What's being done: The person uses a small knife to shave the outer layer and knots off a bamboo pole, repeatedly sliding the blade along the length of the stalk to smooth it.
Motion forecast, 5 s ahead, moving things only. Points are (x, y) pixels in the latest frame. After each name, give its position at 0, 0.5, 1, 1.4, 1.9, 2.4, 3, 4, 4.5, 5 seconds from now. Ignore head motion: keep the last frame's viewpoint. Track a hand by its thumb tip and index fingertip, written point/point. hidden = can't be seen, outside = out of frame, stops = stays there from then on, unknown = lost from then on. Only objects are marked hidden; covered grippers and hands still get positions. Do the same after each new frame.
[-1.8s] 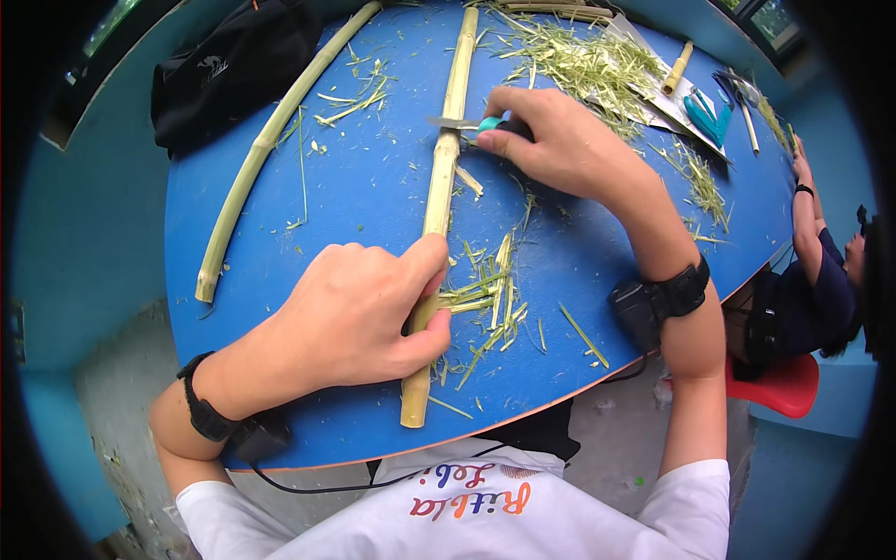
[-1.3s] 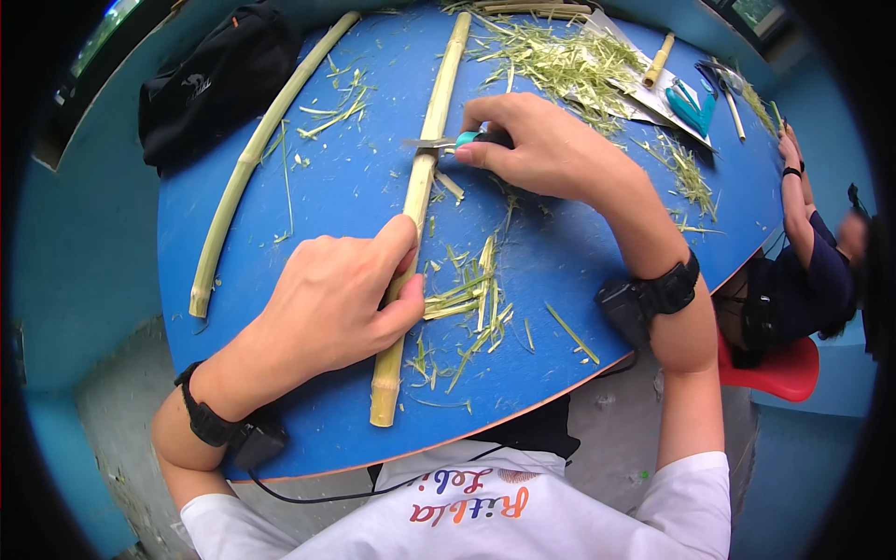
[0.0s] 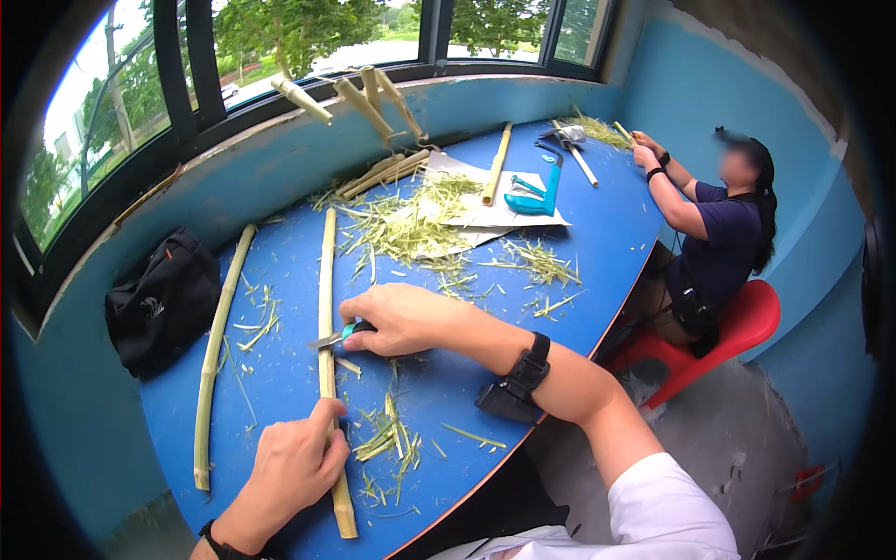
straight bamboo pole: (326, 367) (344, 379) (346, 381) (342, 371) (346, 379) (343, 378) (346, 386) (339, 386) (344, 383) (352, 381)
small knife with teal and black handle: (347, 332) (371, 265) (365, 296) (376, 278) (362, 295) (379, 263) (360, 287) (363, 306) (370, 253) (371, 285)
left hand: (340, 439)/(339, 422) (363, 451)/(361, 442) (373, 438)/(368, 425) (364, 428)/(347, 392) (369, 442)/(367, 393) (363, 440)/(366, 403) (366, 437)/(375, 408) (358, 441)/(363, 402) (361, 434)/(368, 399) (368, 432)/(372, 406)
right hand: (350, 351)/(356, 332) (369, 279)/(384, 264) (367, 304)/(379, 289) (378, 288)/(388, 271) (363, 309)/(373, 292) (380, 275)/(394, 258) (362, 299)/(373, 282) (370, 319)/(374, 297) (371, 268)/(385, 258) (375, 298)/(382, 282)

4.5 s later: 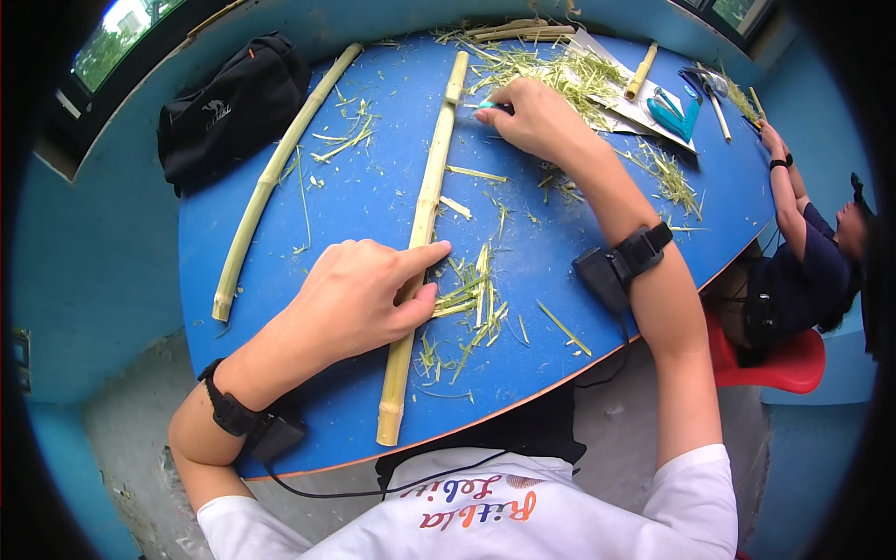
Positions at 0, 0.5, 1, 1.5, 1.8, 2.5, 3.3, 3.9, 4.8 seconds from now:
straight bamboo pole: (423, 228) (432, 228) (431, 241) (437, 221) (438, 221) (430, 216) (441, 228) (427, 230) (422, 244)
small knife with teal and black handle: (484, 105) (481, 135) (488, 156) (479, 159) (472, 134) (480, 116) (495, 110) (480, 125) (508, 105)
left hand: (423, 291)/(443, 254) (432, 291)/(445, 263) (446, 319)/(442, 296) (450, 285)/(448, 237) (447, 282)/(452, 227) (429, 281)/(448, 225) (445, 280)/(453, 207) (429, 280)/(451, 220) (412, 306)/(445, 251)
right hand: (483, 120)/(498, 116) (483, 149)/(492, 137) (493, 170)/(497, 152) (479, 173)/(488, 156) (473, 151)/(488, 144) (478, 131)/(505, 131) (491, 122)/(514, 122) (477, 143)/(498, 139) (506, 113)/(528, 113)

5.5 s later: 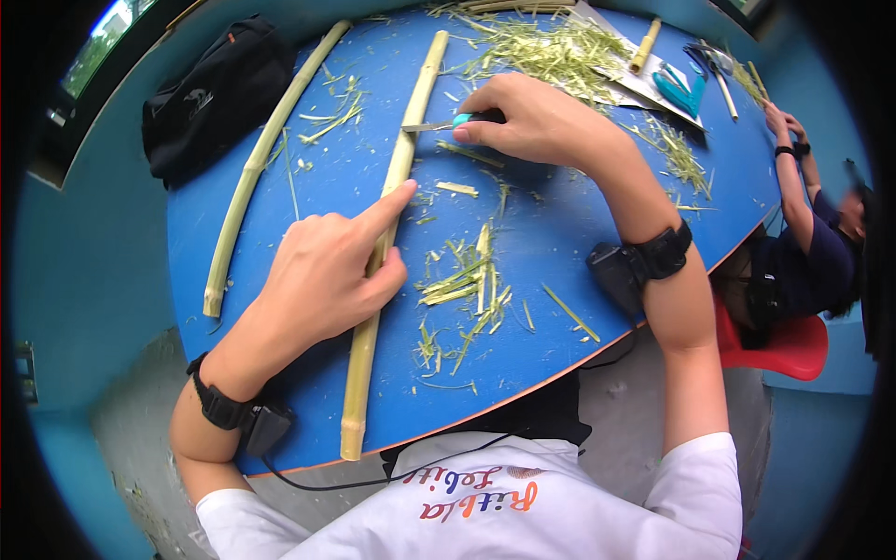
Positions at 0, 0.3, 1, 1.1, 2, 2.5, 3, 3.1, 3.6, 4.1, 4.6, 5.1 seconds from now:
straight bamboo pole: (388, 213) (387, 217) (406, 217) (403, 217) (406, 213) (403, 214) (403, 213) (410, 212) (411, 209) (393, 208) (381, 209) (390, 201)
small knife with teal and black handle: (461, 120) (451, 120) (460, 131) (458, 129) (480, 77) (467, 82) (477, 98) (483, 97) (498, 71) (497, 71) (483, 84) (459, 114)
left hand: (384, 255)/(412, 185) (388, 257)/(415, 188) (412, 252)/(418, 182) (406, 252)/(418, 179) (407, 253)/(424, 182) (406, 254)/(422, 185) (404, 254)/(415, 186) (407, 256)/(422, 184) (408, 254)/(422, 183) (396, 246)/(392, 181) (393, 229)/(374, 192) (395, 211)/(383, 186)
right hand: (466, 137)/(478, 121) (456, 138)/(469, 123) (466, 144)/(484, 128) (460, 147)/(478, 132) (475, 89)/(504, 90) (467, 94)/(493, 94) (476, 110)/(511, 110) (479, 106)/(512, 108) (491, 84)/(518, 84) (490, 83)/(504, 48) (480, 94)/(487, 82) (457, 130)/(466, 114)

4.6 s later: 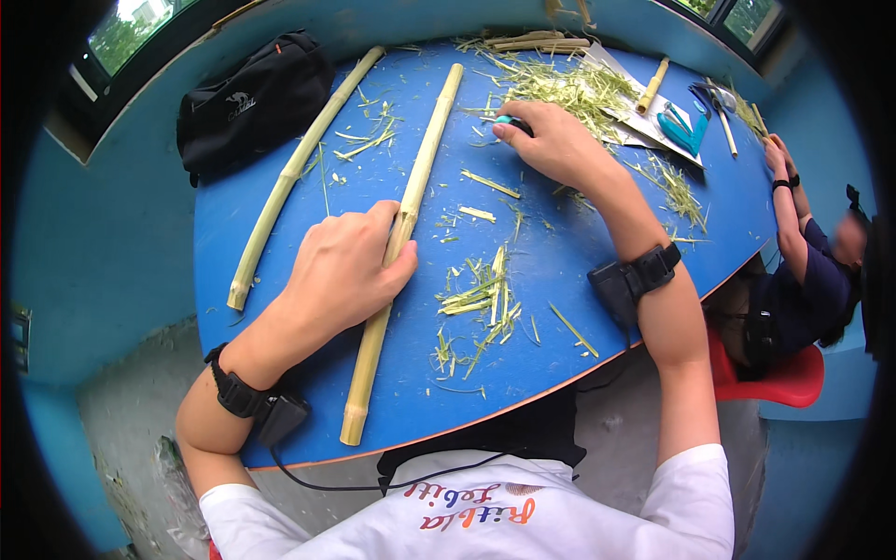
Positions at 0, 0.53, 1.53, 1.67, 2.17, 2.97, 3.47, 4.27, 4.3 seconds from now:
straight bamboo pole: (402, 230) (411, 222) (443, 221) (459, 226) (459, 218) (474, 221) (465, 223) (477, 230) (478, 229)
small knife with teal and black handle: (503, 120) (480, 147) (496, 154) (502, 161) (516, 124) (516, 126) (498, 152) (513, 134) (519, 121)
left hand: (412, 249)/(396, 213) (415, 232)/(406, 208) (449, 258)/(450, 238) (465, 263)/(467, 246) (467, 257)/(470, 241) (494, 278)/(493, 269) (483, 285)/(477, 276) (495, 281)/(492, 273) (496, 280)/(493, 272)
right hand: (499, 130)/(506, 118) (477, 162)/(485, 148) (499, 169)/(514, 162) (503, 173)/(517, 162) (512, 134)/(529, 132) (517, 133)/(537, 133) (500, 169)/(508, 154) (514, 147)/(530, 141) (516, 136)/(534, 133)

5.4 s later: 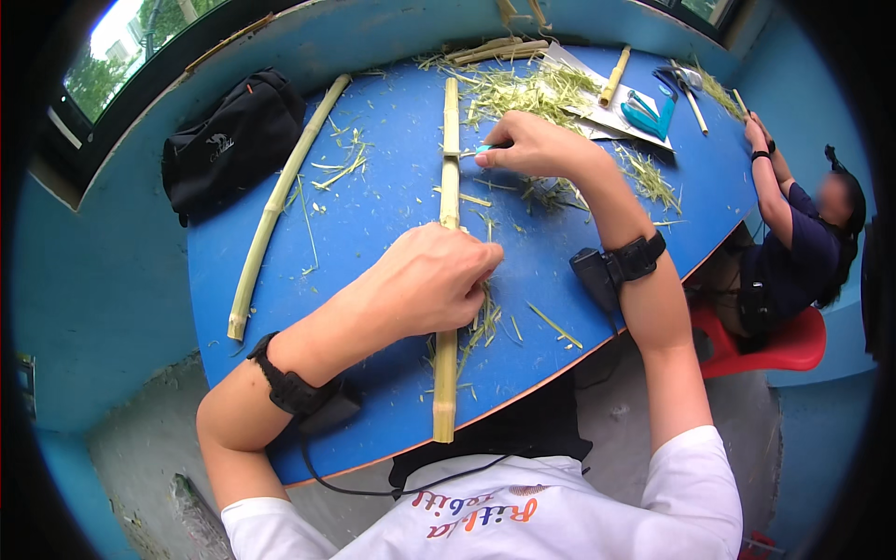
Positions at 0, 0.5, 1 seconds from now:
small knife with teal and black handle: (483, 150) (488, 138) (500, 160)
left hand: (472, 282)/(469, 276) (473, 286)/(469, 278) (487, 297)/(483, 288)
right hand: (482, 164)/(502, 157) (484, 155)/(500, 148) (503, 178)/(518, 165)

